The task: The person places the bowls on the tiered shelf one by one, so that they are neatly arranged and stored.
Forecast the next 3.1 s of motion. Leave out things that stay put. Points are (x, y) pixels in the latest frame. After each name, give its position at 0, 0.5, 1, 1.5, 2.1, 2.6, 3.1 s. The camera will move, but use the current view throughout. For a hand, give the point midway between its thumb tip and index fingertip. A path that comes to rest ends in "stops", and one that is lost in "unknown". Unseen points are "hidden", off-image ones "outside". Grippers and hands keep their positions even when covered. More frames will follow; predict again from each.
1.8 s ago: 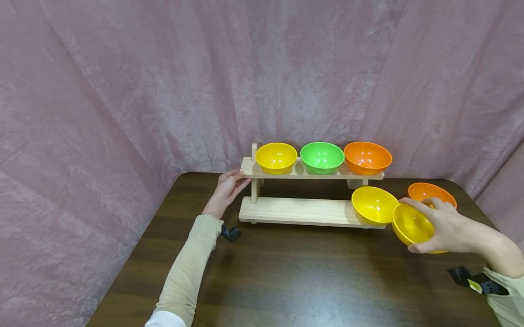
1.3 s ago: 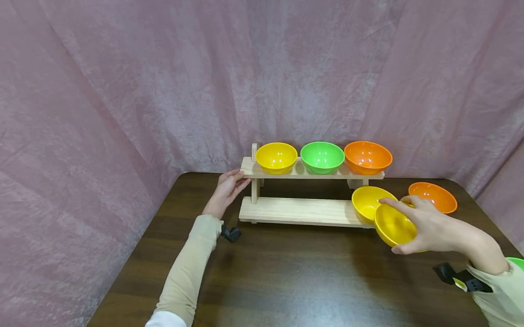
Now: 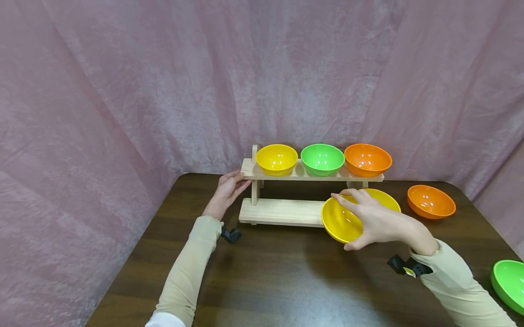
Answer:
yellow bowl: (345, 219) (334, 210) (330, 207) stops
right hand: (334, 220) (327, 211) (323, 207) (321, 206) (323, 209) (341, 217) (370, 232)

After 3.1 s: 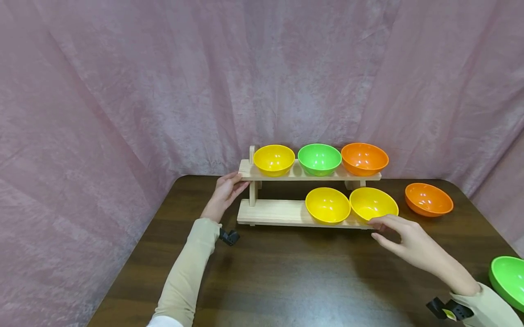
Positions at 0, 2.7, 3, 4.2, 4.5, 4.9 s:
green bowl: (511, 282) (488, 256) (475, 250) (431, 234) (415, 230) (405, 225)
right hand: (367, 231) (481, 250) (472, 246) (428, 233) (413, 228) (402, 224)

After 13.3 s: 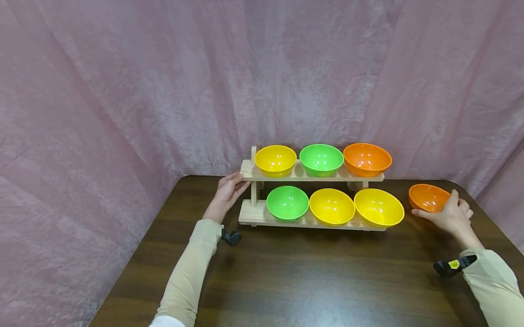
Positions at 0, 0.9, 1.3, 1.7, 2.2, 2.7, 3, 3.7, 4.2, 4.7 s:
orange bowl: (431, 200) (432, 200) (432, 199) (429, 197) (426, 196) (422, 196) (422, 195) (423, 192) stops
right hand: (433, 199) (434, 201) (433, 199) (430, 198) (428, 196) (423, 195) (421, 195) (423, 193) (427, 190) (426, 188)

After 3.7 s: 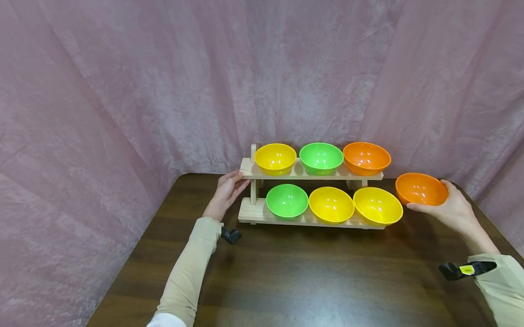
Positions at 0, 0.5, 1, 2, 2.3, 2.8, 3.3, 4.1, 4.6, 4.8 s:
orange bowl: (422, 191) (424, 189) (423, 188) (403, 195) (394, 198) (376, 202) (361, 204) (340, 206) (330, 206) (325, 206)
right hand: (421, 192) (426, 189) (425, 187) (402, 193) (394, 196) (375, 200) (360, 203) (340, 203) (330, 203) (325, 203)

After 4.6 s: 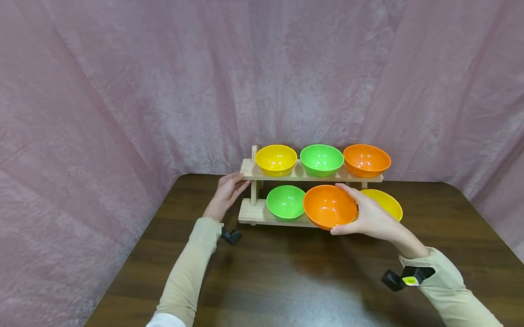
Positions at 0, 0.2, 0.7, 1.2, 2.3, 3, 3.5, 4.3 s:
orange bowl: (331, 207) (325, 207) (314, 208) (302, 203) (272, 204) (255, 200) (247, 202) hidden
right hand: (330, 205) (325, 205) (314, 204) (302, 202) (273, 202) (257, 199) (248, 200) unknown

